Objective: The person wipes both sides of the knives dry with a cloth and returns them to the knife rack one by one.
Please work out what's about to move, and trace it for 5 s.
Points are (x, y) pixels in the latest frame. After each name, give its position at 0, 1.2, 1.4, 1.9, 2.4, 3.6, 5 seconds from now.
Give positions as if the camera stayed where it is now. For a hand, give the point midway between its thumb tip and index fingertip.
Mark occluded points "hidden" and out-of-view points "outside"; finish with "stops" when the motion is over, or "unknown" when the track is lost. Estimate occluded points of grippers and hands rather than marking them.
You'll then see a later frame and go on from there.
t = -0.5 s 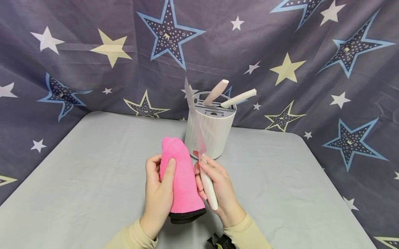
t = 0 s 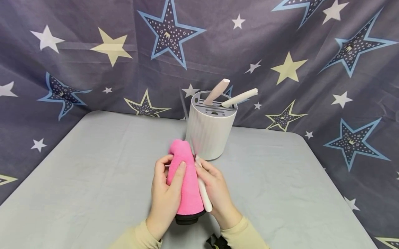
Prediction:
pink cloth with black edge: (187, 182) (200, 198) (198, 197) (192, 194) (180, 185) (195, 200) (189, 200)
cleaver with white handle: (191, 140) (198, 137) (198, 136) (194, 143) (185, 146) (202, 135) (226, 115)
left hand: (175, 160) (188, 174) (186, 174) (179, 169) (167, 161) (183, 172) (177, 177)
right hand: (186, 159) (195, 151) (195, 151) (191, 159) (184, 168) (199, 153) (232, 137)

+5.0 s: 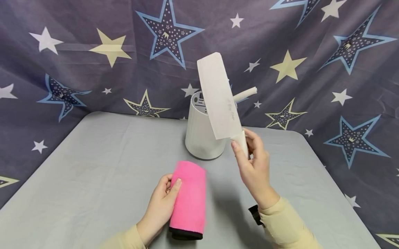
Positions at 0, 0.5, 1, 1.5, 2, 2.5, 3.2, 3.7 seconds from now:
pink cloth with black edge: (189, 199) (175, 194) (171, 198) stops
cleaver with white handle: (225, 114) (232, 107) (246, 108) (254, 106) (255, 94) (242, 94) (225, 104) (220, 110)
left hand: (177, 177) (162, 174) (159, 179) (157, 175) (157, 179) stops
right hand: (232, 136) (251, 126) (267, 112) (278, 101) (271, 80) (246, 81) (223, 95) (220, 101)

